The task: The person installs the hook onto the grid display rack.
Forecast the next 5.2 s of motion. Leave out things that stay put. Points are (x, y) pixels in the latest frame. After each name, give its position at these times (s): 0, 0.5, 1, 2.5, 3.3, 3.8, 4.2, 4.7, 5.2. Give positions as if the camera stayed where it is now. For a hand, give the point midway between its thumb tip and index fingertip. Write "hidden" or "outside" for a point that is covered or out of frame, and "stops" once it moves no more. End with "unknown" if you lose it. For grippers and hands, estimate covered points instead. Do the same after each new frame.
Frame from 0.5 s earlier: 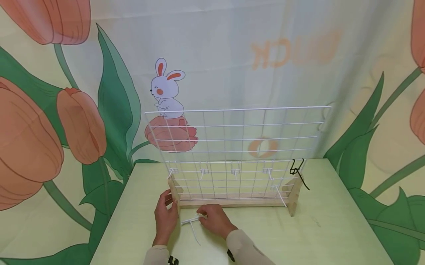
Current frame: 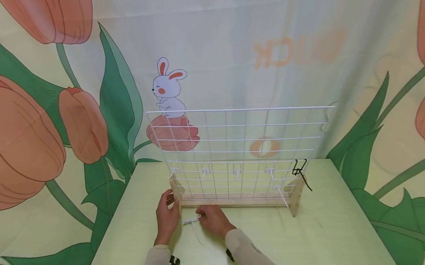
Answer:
white metal display hook: (193, 222) (194, 226) (198, 232) (199, 232) (202, 234) (206, 234) (212, 234) (221, 225) (229, 209)
right hand: (199, 209) (199, 210) (200, 213) (206, 227) (210, 227) (211, 223) (216, 219) (223, 212) (231, 202)

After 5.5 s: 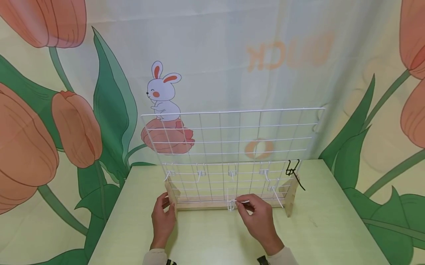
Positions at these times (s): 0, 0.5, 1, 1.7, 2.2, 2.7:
white metal display hook: (233, 203) (244, 193) (245, 189) (245, 193) stops
right hand: (234, 196) (244, 188) (245, 186) (243, 193) stops

